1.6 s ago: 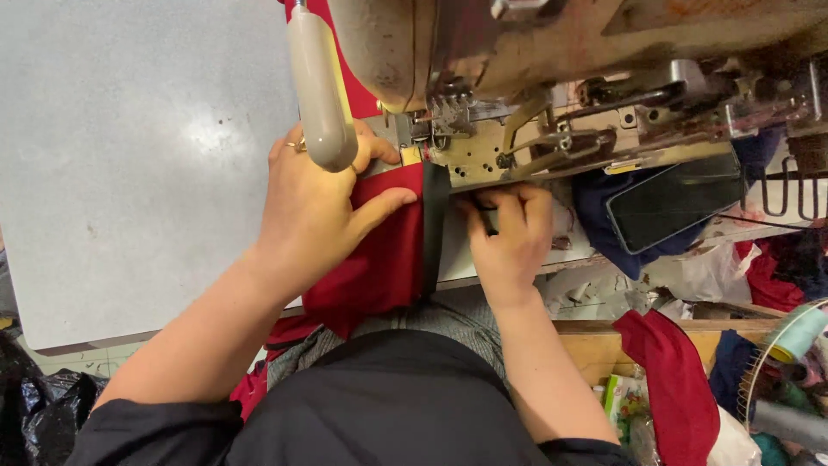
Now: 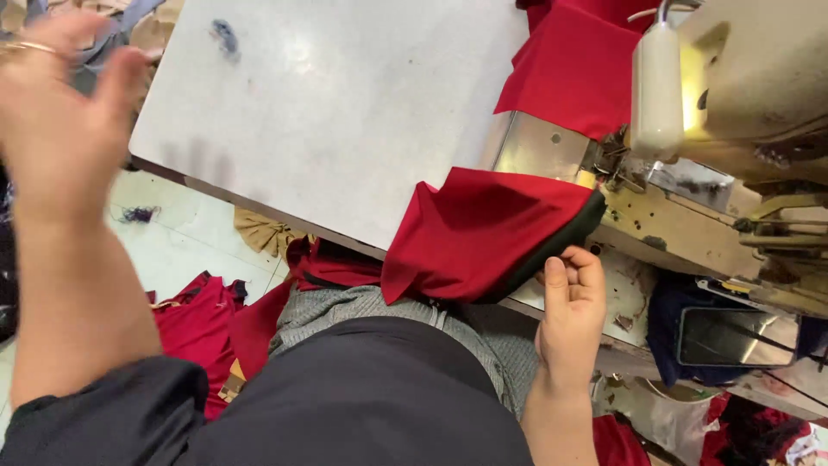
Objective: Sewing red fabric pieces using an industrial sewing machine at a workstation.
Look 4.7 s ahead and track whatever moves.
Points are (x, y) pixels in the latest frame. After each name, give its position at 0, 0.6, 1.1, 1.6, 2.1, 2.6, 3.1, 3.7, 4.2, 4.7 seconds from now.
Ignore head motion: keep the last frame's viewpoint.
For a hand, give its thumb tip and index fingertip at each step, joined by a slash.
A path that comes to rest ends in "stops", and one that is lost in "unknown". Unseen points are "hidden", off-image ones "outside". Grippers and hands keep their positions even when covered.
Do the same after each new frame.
red fabric piece with black trim: (489, 233) (540, 258) (548, 239) (544, 229) (553, 226) (548, 237) (574, 229) (581, 237) (575, 201) (559, 224)
right hand: (560, 262)/(564, 255) (600, 273)/(595, 249) (603, 254)/(600, 233) (556, 250)/(552, 253) (576, 246)/(562, 256) (563, 244)/(554, 248) (577, 246)/(563, 262) (586, 240)/(570, 246) (578, 251)/(572, 247) (554, 291)/(536, 296)

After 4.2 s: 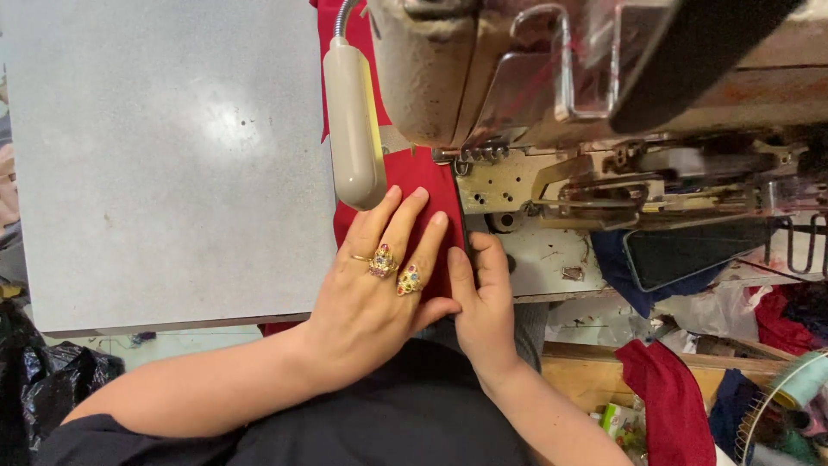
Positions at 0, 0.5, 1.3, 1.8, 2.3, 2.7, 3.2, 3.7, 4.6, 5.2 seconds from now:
red fabric piece with black trim: (420, 214) (422, 239) (430, 231) (423, 219) (409, 207) (428, 195) (420, 185) (410, 171) (348, 76) (317, 138)
left hand: (463, 297)/(439, 213) (431, 289)/(415, 187) (449, 293)/(426, 207) (430, 244)/(414, 158) (400, 160)/(370, 146) (444, 272)/(428, 199) (418, 201)/(410, 140) (458, 299)/(461, 220) (417, 142)/(402, 40) (342, 203)/(291, 129)
right hand: (458, 254)/(456, 249) (458, 299)/(452, 306) (457, 303)/(455, 318) (454, 317)/(433, 316) (436, 254)/(416, 245) (459, 297)/(452, 292) (456, 251)/(452, 281) (456, 292)/(450, 287) (466, 221)/(449, 201) (511, 258)/(524, 225)

